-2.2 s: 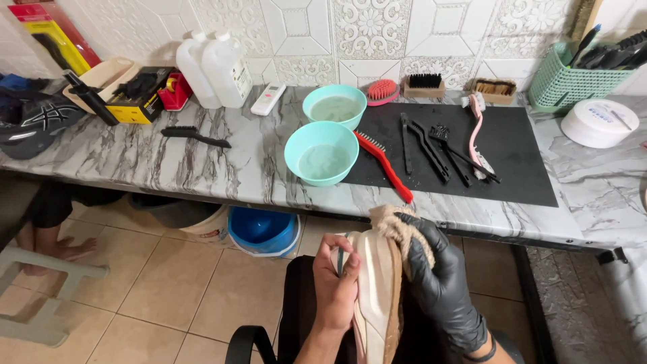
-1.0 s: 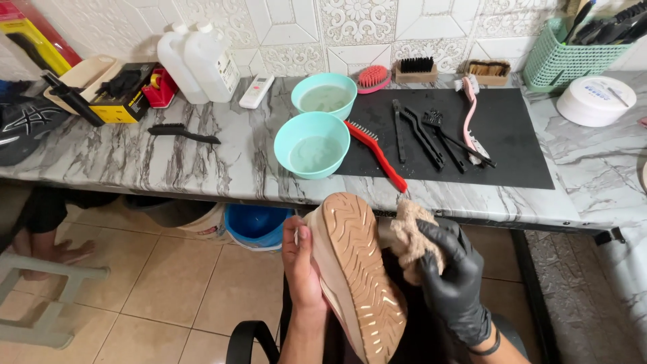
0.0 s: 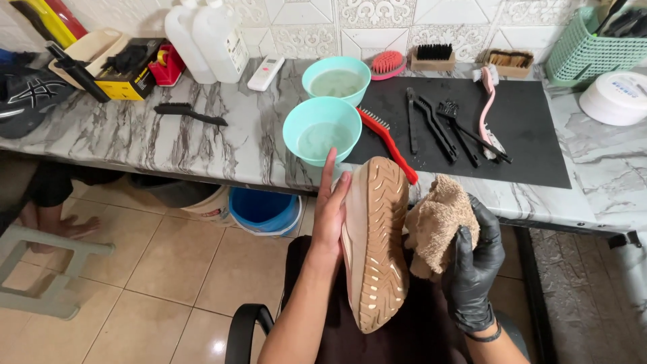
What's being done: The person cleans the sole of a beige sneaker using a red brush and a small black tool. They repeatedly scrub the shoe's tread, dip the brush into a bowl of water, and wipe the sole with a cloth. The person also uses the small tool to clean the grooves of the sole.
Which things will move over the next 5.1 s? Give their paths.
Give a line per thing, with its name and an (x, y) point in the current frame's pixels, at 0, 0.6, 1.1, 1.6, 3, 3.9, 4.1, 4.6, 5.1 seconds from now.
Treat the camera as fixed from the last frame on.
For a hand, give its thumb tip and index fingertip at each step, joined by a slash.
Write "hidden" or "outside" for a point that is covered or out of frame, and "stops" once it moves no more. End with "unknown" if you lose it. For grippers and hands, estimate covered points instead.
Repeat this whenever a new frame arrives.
beige sneaker: (376, 243) (366, 249) (364, 244) (363, 242) (456, 255) (481, 270) (480, 272) (441, 262) (377, 259)
tan fluffy cloth: (441, 224) (412, 277) (399, 303) (377, 265) (568, 156) stops
dark brown towel: (404, 329) (404, 329) (404, 329) (404, 329) (404, 329) (363, 290) (358, 283) (345, 294) (403, 270)
left hand: (346, 176)/(332, 150) (342, 197)/(327, 176) (329, 202)/(320, 183) (330, 204)/(330, 189) (438, 222)/(424, 184) (319, 229)/(326, 235) (295, 219)/(300, 220) (280, 248)/(277, 251) (349, 277)/(343, 263)
right hand: (465, 234)/(473, 208) (436, 283)/(419, 273) (429, 309)/(415, 293) (403, 300)/(380, 278) (444, 272)/(507, 220) (473, 285)/(529, 245) (472, 287)/(534, 244) (439, 278)/(493, 223) (374, 285)/(418, 209)

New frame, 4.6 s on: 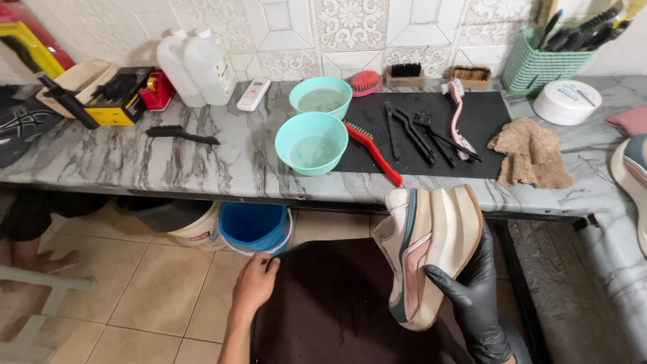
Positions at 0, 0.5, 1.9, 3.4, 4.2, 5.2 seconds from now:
beige sneaker: (431, 253) (372, 254) (333, 256) (345, 287) (352, 287) (364, 296)
small black brush: (452, 143) (452, 143) (431, 126) (362, 168) (389, 249) (390, 226)
dark brown towel: (342, 301) (412, 269) stops
left hand: (277, 259)/(273, 262) (349, 269)/(342, 259) (296, 245)/(300, 235) (279, 252)/(320, 236) (323, 261)/(336, 247) (331, 253)/(348, 247)
right hand: (430, 267)/(472, 213) (372, 279)/(406, 205) (432, 131)/(443, 135) (385, 170)/(372, 163) (394, 235)/(383, 245) (399, 225)/(392, 223)

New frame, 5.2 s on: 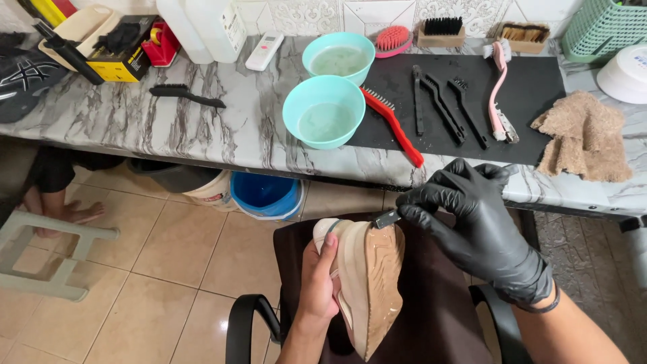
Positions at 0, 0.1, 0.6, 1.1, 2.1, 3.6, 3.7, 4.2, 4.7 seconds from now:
beige sneaker: (364, 283) (366, 284) (367, 285) (371, 286) (381, 291) (374, 285) (375, 284) (371, 283) (353, 260)
small black brush: (398, 215) (393, 237) (393, 242) (390, 250) (386, 230) (386, 238) (401, 196) (385, 224) (372, 45)
left hand: (332, 235)/(352, 228) (332, 233)/(356, 229) (334, 231)/(356, 233) (334, 228)/(362, 234) (344, 225)/(372, 235) (340, 223)/(365, 236) (340, 225)/(367, 235) (334, 223)/(364, 229) (309, 226)/(332, 226)
right hand: (408, 215)/(401, 211) (406, 227)/(395, 228) (406, 231)/(393, 230) (399, 232)/(388, 232) (372, 196)/(399, 208) (368, 203)/(401, 216) (381, 184)/(412, 198) (363, 203)/(390, 209) (384, 62)/(375, 42)

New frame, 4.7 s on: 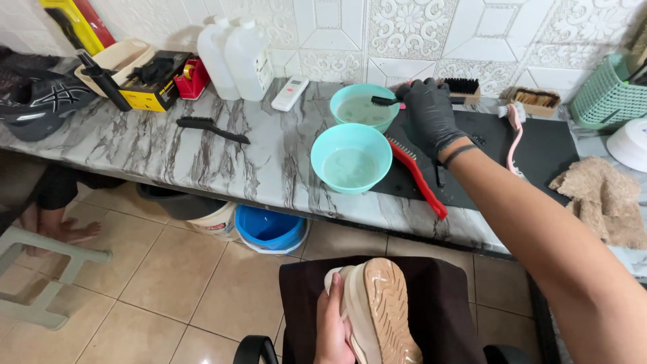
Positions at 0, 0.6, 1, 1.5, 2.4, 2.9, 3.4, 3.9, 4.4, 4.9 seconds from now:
beige sneaker: (376, 313) (367, 314) (387, 339) (396, 343) (398, 347) (400, 348) (397, 347) (398, 352) (395, 347) (393, 349)
small black brush: (398, 100) (388, 149) (442, 279) (433, 286) (414, 319) (411, 315) (421, 278) (415, 313) (404, 328) (414, 290)
left hand: (333, 274)/(354, 274) (313, 273)/(342, 267) (327, 280)/(362, 271) (342, 277)/(370, 273) (347, 279)/(381, 275) (348, 279)/(384, 276) (343, 280)/(379, 279) (342, 278)/(380, 276) (343, 277)/(378, 273) (339, 278)/(375, 274)
right hand: (408, 116)/(401, 97) (404, 147)/(385, 144) (454, 275)/(448, 271) (442, 284)/(435, 277) (416, 308)/(413, 309) (418, 300)/(411, 299) (421, 281)/(417, 280) (416, 305)/(409, 305) (412, 307)/(407, 302) (424, 292)/(415, 285)

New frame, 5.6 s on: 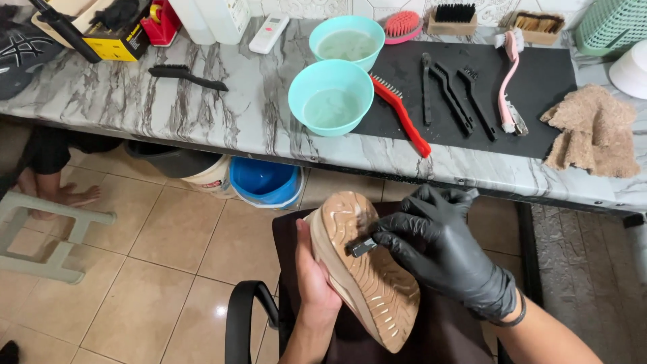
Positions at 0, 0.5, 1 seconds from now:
beige sneaker: (362, 269) (367, 281) (365, 278)
small black brush: (374, 241) (400, 206) (404, 188)
left hand: (298, 226)/(342, 209) (303, 223)/(353, 216) (305, 223)/(354, 218)
right hand: (387, 230)/(384, 224) (412, 198)/(401, 196) (404, 196)/(392, 192)

